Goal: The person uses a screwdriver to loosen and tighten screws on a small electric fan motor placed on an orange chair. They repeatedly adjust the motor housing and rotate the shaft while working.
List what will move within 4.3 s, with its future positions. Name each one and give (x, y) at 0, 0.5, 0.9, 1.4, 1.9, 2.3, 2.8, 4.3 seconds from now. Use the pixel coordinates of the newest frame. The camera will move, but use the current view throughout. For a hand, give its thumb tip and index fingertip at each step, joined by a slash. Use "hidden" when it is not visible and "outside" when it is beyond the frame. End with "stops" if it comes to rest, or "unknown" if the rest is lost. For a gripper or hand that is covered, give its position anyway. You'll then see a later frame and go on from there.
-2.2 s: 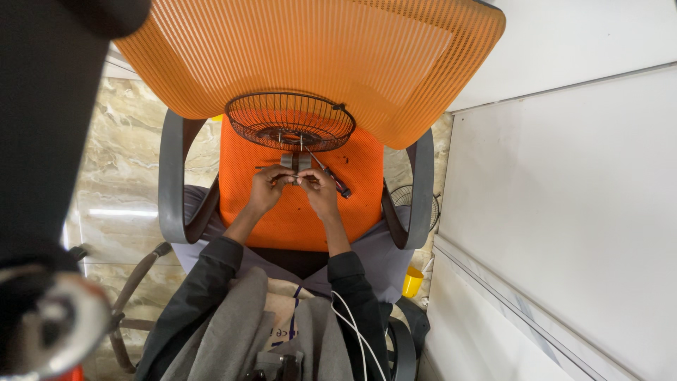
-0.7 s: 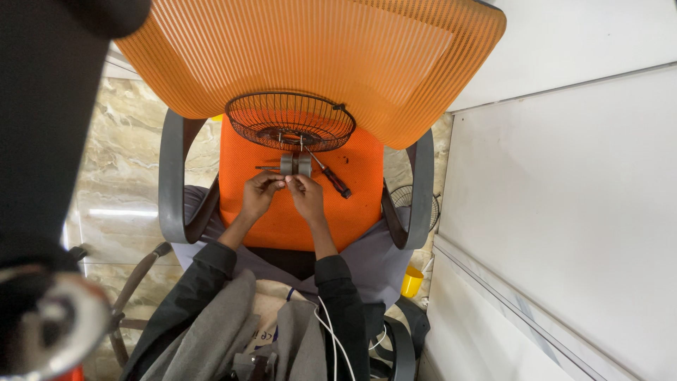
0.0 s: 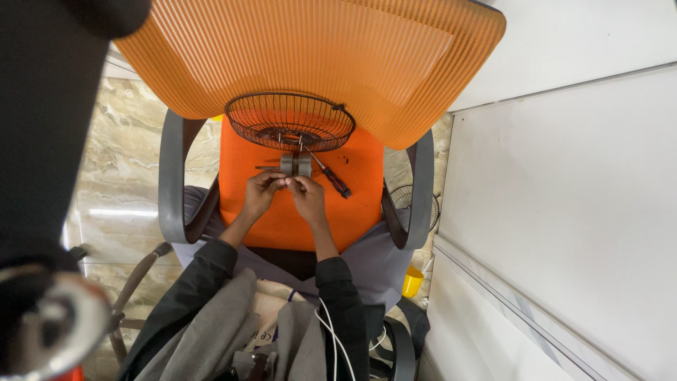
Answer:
left hand: (283, 181)/(284, 176) (281, 178)/(283, 174) (285, 179)/(288, 175) (294, 177)/(295, 177) (301, 176)/(301, 177) (296, 176)/(298, 174) (294, 176)/(295, 182) (293, 184)/(294, 182)
right hand: (287, 181)/(288, 182) (286, 179)/(286, 181) (289, 179)/(289, 180) (301, 176)/(299, 176) (307, 173)/(304, 175) (302, 178)/(301, 174) (299, 181)/(299, 177) (299, 184)/(298, 179)

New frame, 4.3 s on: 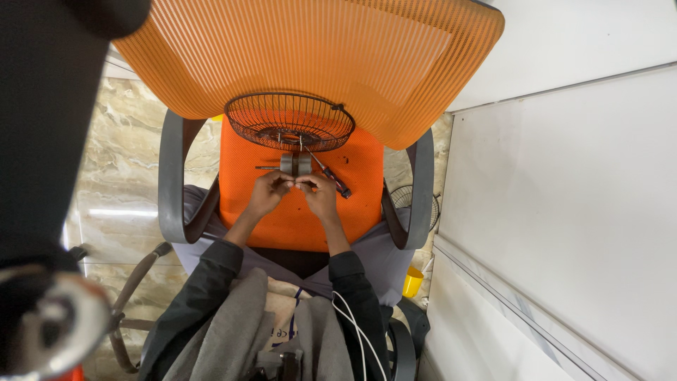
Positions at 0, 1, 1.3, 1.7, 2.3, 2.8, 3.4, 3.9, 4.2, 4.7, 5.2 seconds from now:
small metal fan motor: (295, 163) (295, 163) (295, 170) (296, 172) stops
left hand: (292, 183)/(292, 181) (290, 178)/(290, 176) (281, 166)/(277, 176) (287, 161)/(289, 157) (285, 165)/(289, 159) (288, 171)/(290, 168) (287, 175)/(290, 172) (285, 170)/(289, 166) stops
right hand: (297, 183)/(296, 178) (299, 178)/(295, 174) (308, 174)/(304, 171) (313, 164)/(307, 160) (315, 171)/(306, 165) (313, 171)/(308, 169) (310, 172)/(305, 171) (306, 177)/(300, 168) stops

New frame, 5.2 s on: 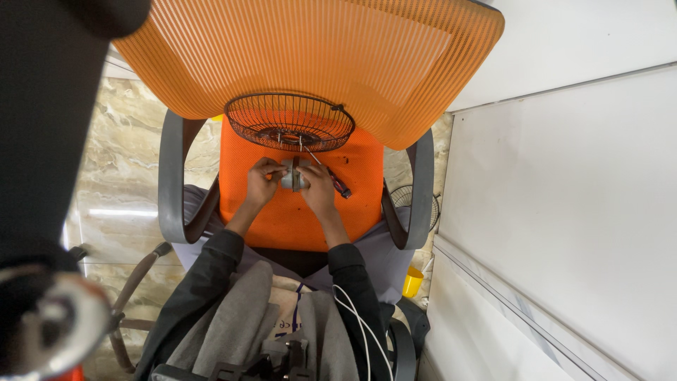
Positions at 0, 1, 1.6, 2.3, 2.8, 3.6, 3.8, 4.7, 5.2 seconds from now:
left hand: (284, 172)/(286, 167) (284, 177)/(284, 168) (302, 186)/(289, 158) (300, 185)/(281, 156) stops
right hand: (307, 179)/(298, 169) (307, 178)/(298, 168) (319, 173)/(317, 169) (339, 185)/(343, 180) (334, 195)/(337, 184) (351, 191)/(353, 182) (353, 192)/(355, 184) stops

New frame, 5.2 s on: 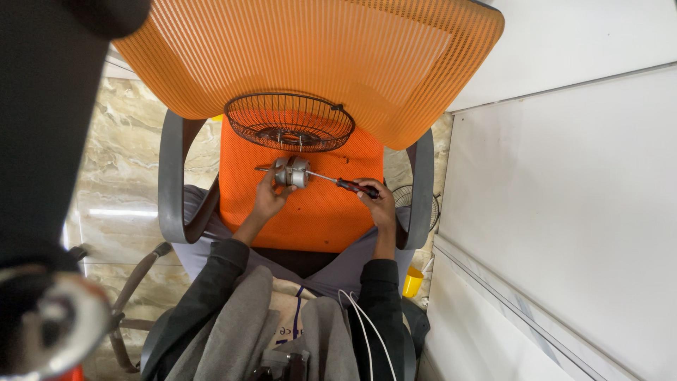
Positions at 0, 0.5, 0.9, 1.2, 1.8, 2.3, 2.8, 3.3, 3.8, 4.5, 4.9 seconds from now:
screwdriver with dark red handle: (341, 183) (335, 182) (337, 182) (336, 179) (337, 169) stops
right hand: (357, 194)/(359, 184) (354, 193)/(356, 183) (354, 192)/(357, 184) (358, 192)/(361, 178) (366, 164)/(368, 159) (359, 167)/(369, 159) (361, 171)/(373, 159) (362, 169)/(372, 159) (364, 172)/(373, 160) (357, 173)/(369, 164) (362, 178)/(371, 168)

